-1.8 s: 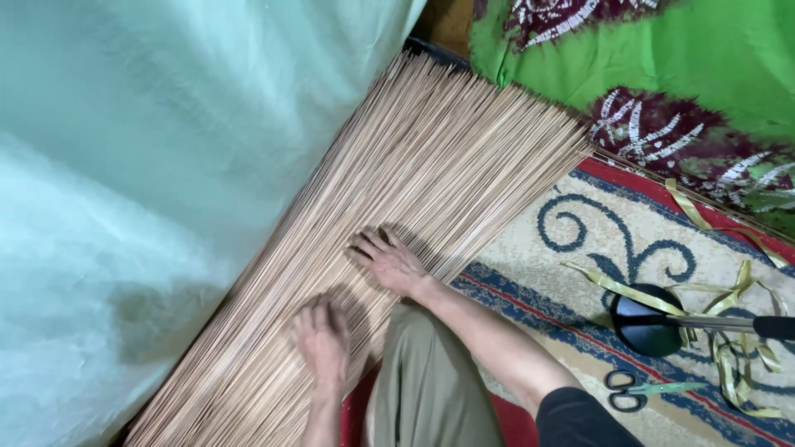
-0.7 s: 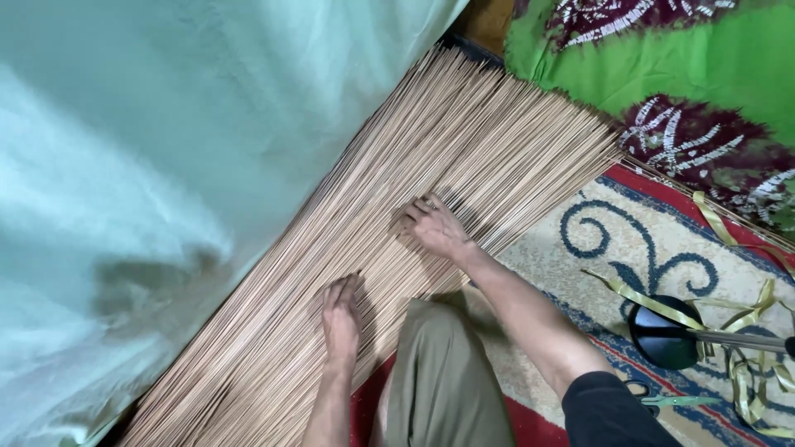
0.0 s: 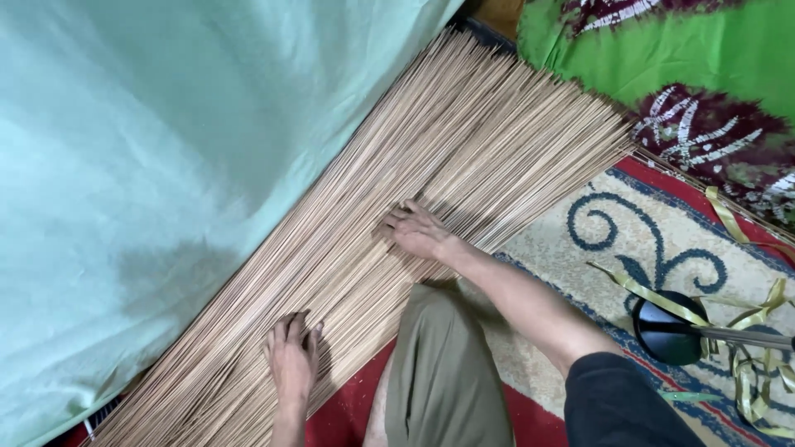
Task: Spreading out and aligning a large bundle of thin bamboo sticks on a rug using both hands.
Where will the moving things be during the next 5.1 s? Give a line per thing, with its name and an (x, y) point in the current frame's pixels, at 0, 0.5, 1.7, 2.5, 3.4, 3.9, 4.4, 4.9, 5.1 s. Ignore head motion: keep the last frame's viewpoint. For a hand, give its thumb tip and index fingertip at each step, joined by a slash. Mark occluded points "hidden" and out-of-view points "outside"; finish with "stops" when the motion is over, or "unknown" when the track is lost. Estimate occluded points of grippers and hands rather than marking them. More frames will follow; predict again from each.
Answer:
bundle of thin bamboo sticks: (358, 238) (358, 243) (359, 237) (365, 236) (360, 243) (364, 236) (364, 240) (372, 231) (370, 233)
left hand: (321, 326)/(302, 314) (321, 315)/(318, 298) (337, 312)/(325, 296) (335, 295)/(330, 289) (329, 302)/(327, 298) (332, 307)/(329, 304) (332, 309)/(320, 306) (340, 302)/(331, 299) (343, 296)/(337, 295)
right hand: (393, 241)/(379, 229) (401, 249)/(366, 247) (387, 250)/(386, 237) (386, 256)/(371, 248) (379, 258)/(365, 246) (389, 256)/(383, 241) (387, 269)/(366, 258) (390, 253)/(373, 236) (381, 260)/(376, 248)

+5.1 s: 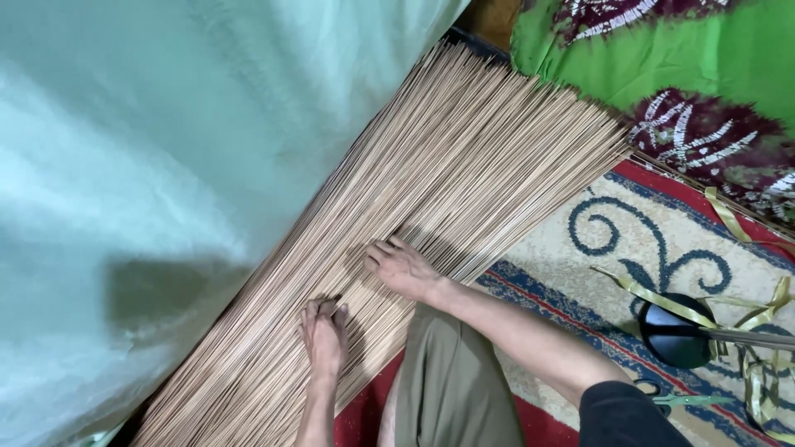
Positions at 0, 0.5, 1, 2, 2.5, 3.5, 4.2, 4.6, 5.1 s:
left hand: (342, 308)/(337, 307) (336, 308)/(320, 304) (352, 309)/(343, 302) (330, 330)/(318, 322) (367, 306)/(363, 278) (360, 295)/(338, 286) (360, 305)/(352, 300) (380, 289)/(362, 274) (347, 325)/(343, 321)
right hand: (380, 271)/(374, 259) (374, 287)/(362, 286) (393, 256)/(385, 253) (365, 271)/(362, 256) (395, 267)/(397, 234) (400, 264)/(403, 248) (405, 267)/(398, 239) (400, 263)/(391, 254) (401, 266)/(395, 248)

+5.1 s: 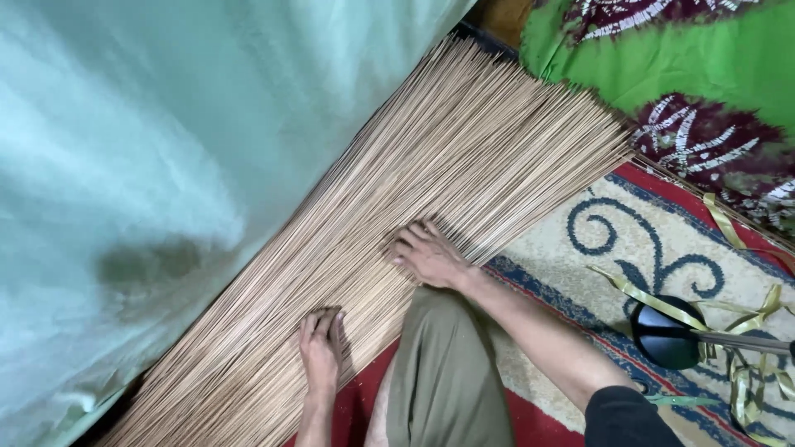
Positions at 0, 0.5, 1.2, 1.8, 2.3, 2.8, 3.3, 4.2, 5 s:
bundle of thin bamboo sticks: (363, 243) (353, 262) (337, 284) (340, 262) (345, 266) (354, 260) (356, 256) (357, 246) (363, 246)
left hand: (342, 317)/(338, 313) (296, 314)/(277, 302) (287, 351)/(270, 335) (298, 345)/(284, 344) (285, 339)/(278, 335) (292, 327)/(266, 314) (294, 319)/(279, 316) (293, 318)/(281, 318) (328, 289)/(317, 276)
right hand: (398, 260)/(394, 242) (378, 252)/(381, 240) (350, 276)/(347, 249) (342, 263)/(341, 238) (350, 261)/(347, 242) (345, 273)/(330, 240) (356, 253)/(346, 222) (346, 264)/(351, 228) (349, 273)/(355, 256)

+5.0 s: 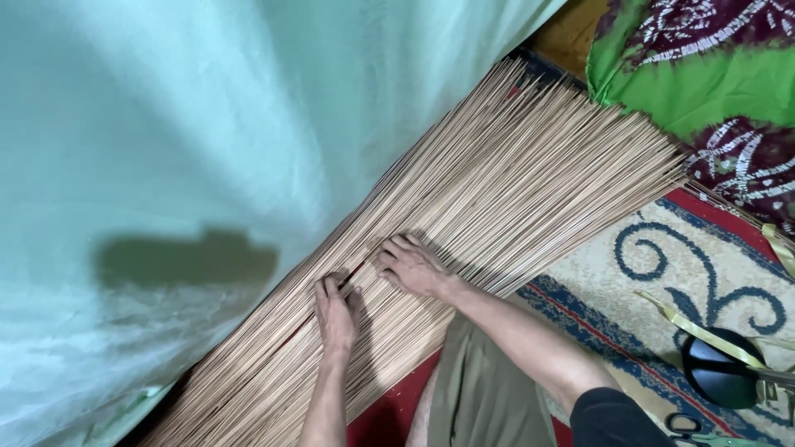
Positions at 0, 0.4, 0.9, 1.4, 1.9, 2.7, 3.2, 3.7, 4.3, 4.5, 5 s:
bundle of thin bamboo sticks: (391, 251) (398, 240) (391, 243) (393, 247) (399, 238) (397, 244) (384, 249) (377, 266) (374, 266) (372, 269) (389, 262)
left hand: (355, 292)/(345, 279) (358, 305)/(349, 303) (358, 296)/(355, 292) (375, 311)/(345, 287) (385, 317)/(355, 287) (404, 319)/(360, 279) (336, 326)/(323, 306) (299, 325)/(288, 308) (310, 307)/(304, 299) (311, 318)/(302, 317) (308, 322)/(302, 317)
right hand: (378, 276)/(383, 260) (386, 267)/(387, 255) (391, 255)/(402, 229) (395, 254)/(398, 223) (411, 240)/(434, 200) (393, 254)/(403, 217) (380, 249)/(393, 229) (379, 261)/(359, 243) (363, 248)/(356, 237) (374, 246)/(360, 242) (383, 232)/(387, 218)

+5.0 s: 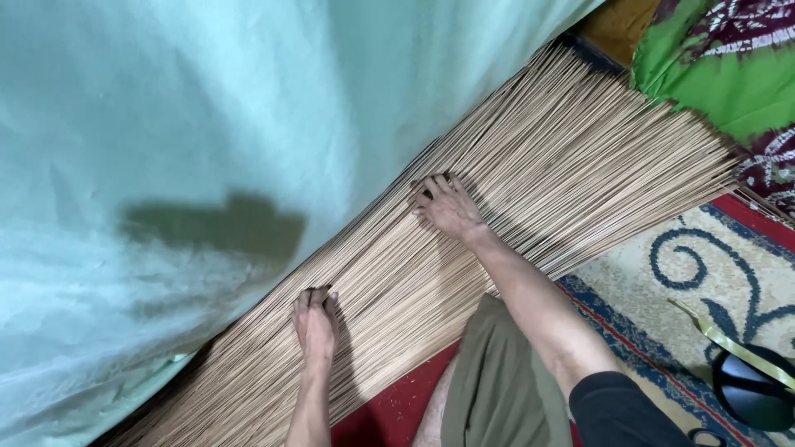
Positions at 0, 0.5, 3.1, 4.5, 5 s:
bundle of thin bamboo sticks: (417, 246) (406, 252) (404, 261) (404, 270) (411, 240)
left hand: (334, 297)/(329, 292) (338, 295)/(332, 285) (312, 332)/(308, 325) (351, 310)/(347, 302) (354, 281)/(350, 274)
right hand: (415, 215)/(420, 203) (400, 242)/(394, 233) (410, 237)/(403, 223) (391, 263)/(386, 246) (398, 266)/(382, 240)

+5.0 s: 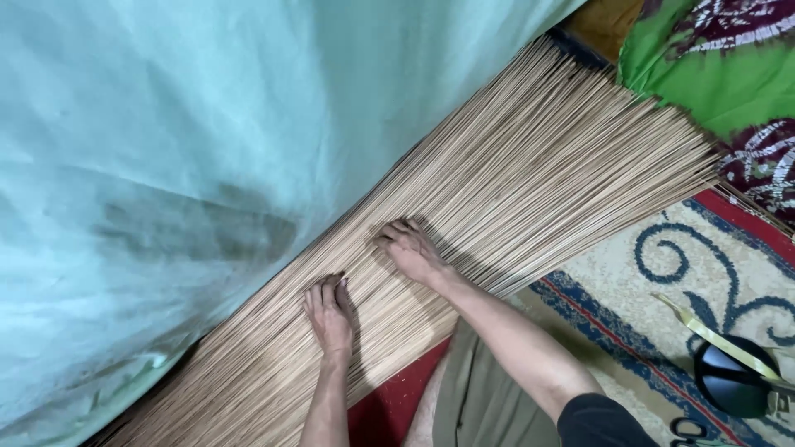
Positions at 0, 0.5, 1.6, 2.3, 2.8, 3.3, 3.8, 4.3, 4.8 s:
bundle of thin bamboo sticks: (402, 243) (411, 258) (410, 251) (404, 254) (415, 247) (399, 251) (403, 248) (396, 259) (389, 266)
left hand: (344, 284)/(340, 277) (316, 329)/(311, 326) (321, 325)/(318, 319) (354, 295)/(347, 287) (352, 311)/(349, 307) (374, 283)/(367, 280) (352, 322)/(348, 314) (323, 333)/(309, 323) (309, 338)/(305, 326)
right hand: (389, 269)/(373, 243) (398, 256)/(388, 241) (388, 258)/(388, 242) (393, 267)/(389, 259) (401, 269)/(394, 251) (406, 253)/(409, 239) (417, 256)/(412, 243) (394, 284)/(369, 265) (380, 268)/(381, 246)

